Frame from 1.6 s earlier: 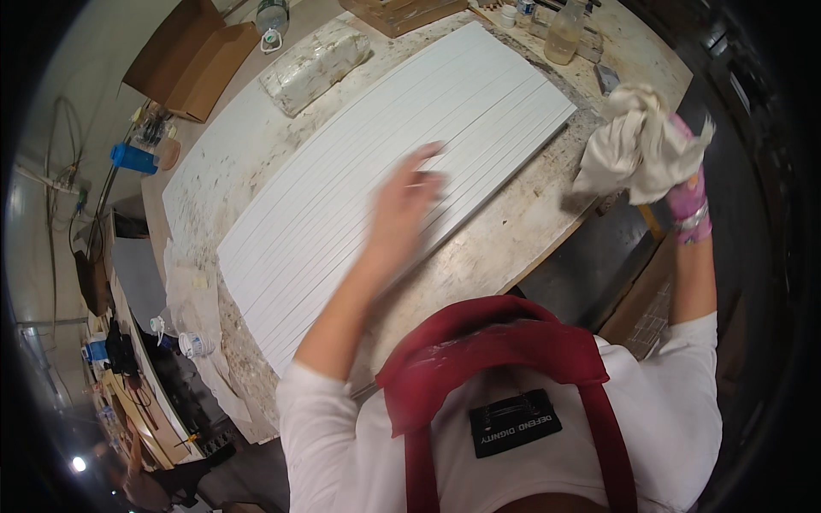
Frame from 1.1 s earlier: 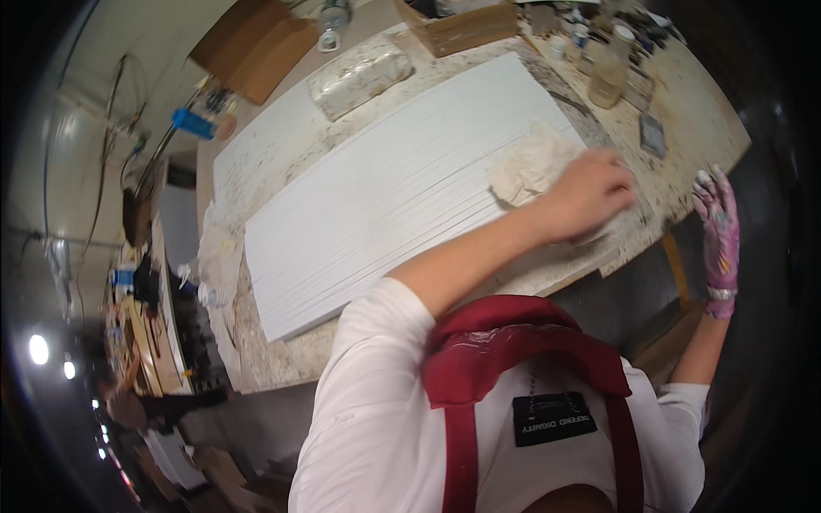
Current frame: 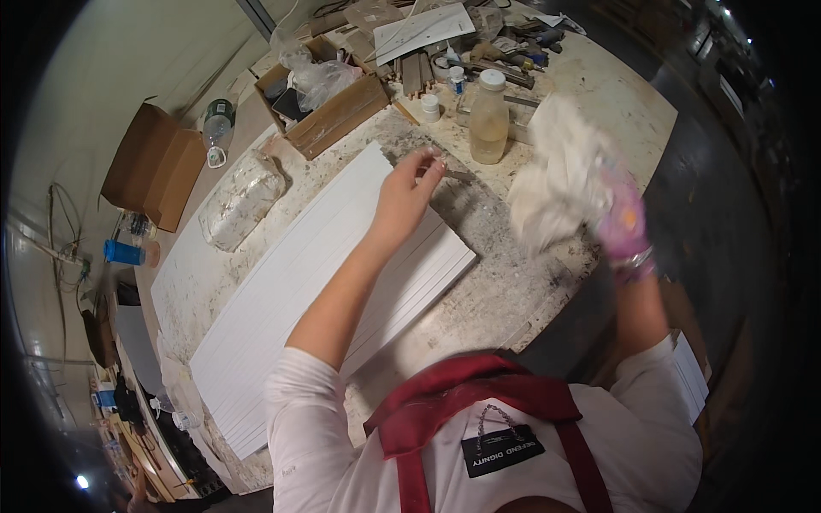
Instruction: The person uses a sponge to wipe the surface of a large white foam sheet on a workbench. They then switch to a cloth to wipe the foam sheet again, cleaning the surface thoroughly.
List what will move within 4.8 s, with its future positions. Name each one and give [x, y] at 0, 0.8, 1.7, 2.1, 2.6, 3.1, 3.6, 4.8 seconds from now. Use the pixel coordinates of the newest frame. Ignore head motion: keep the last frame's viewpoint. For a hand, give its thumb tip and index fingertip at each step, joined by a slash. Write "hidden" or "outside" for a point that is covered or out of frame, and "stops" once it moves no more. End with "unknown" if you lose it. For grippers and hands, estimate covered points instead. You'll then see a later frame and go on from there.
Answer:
off-white cloth: [559, 173] [583, 146] [541, 257] [537, 260] [567, 212] [595, 246] [377, 275] [396, 276]
clear bottle of yellowish liquid: [489, 121] [510, 140] [480, 187] [472, 175] [510, 152] [488, 143] stops
left hand: [445, 167]/[444, 156] [524, 157]/[526, 121] [489, 199]/[513, 184] [477, 181]/[505, 180] [519, 143]/[506, 113] [330, 212]/[312, 173] [300, 421]/[265, 389] [303, 418]/[270, 388]
right hand: [594, 178]/[587, 141] [592, 168]/[593, 137] [585, 250]/[564, 232] [583, 248]/[559, 230] [587, 232]/[582, 210] [606, 265]/[621, 239] [405, 292]/[386, 268] [403, 308]/[401, 287]

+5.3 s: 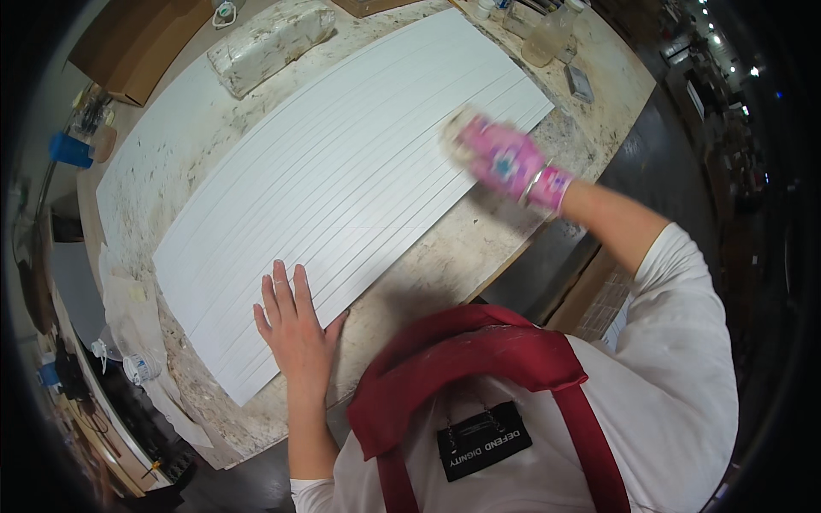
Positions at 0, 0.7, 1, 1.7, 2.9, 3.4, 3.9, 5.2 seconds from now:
off-white cloth: [458, 135] [477, 138] [486, 129] [527, 97] [483, 92] [518, 68] [473, 123] [521, 96]
right hand: [470, 158]/[466, 138] [500, 153]/[493, 132] [506, 134]/[500, 119] [523, 129]/[522, 108] [489, 105]/[484, 94] [505, 99]/[505, 90] [481, 156]/[474, 129] [524, 125]/[519, 102]

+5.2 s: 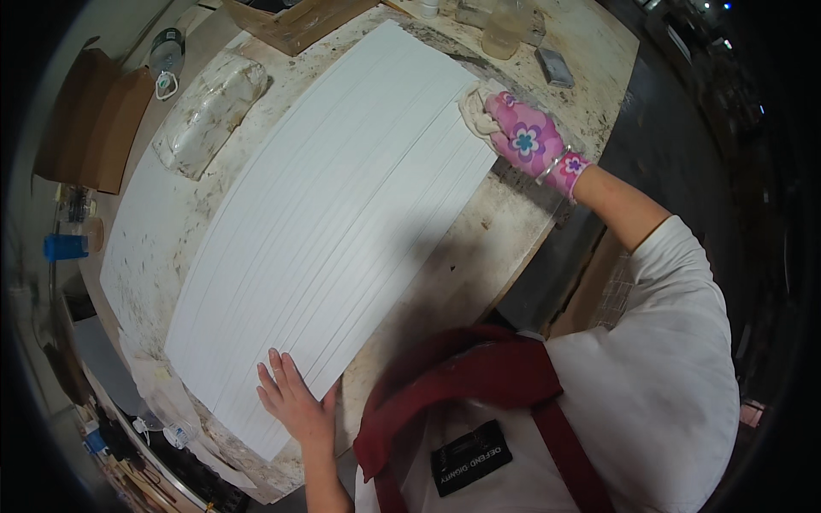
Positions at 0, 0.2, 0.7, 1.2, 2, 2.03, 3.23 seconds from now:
off-white cloth: [480, 109] [387, 241] [484, 102] [490, 96] [390, 220] [411, 175] [444, 124]
right hand: [489, 143]/[479, 117] [437, 225]/[416, 204] [485, 138]/[481, 116] [488, 126]/[490, 110] [410, 250]/[382, 236] [416, 243]/[381, 231] [454, 143]/[430, 115]

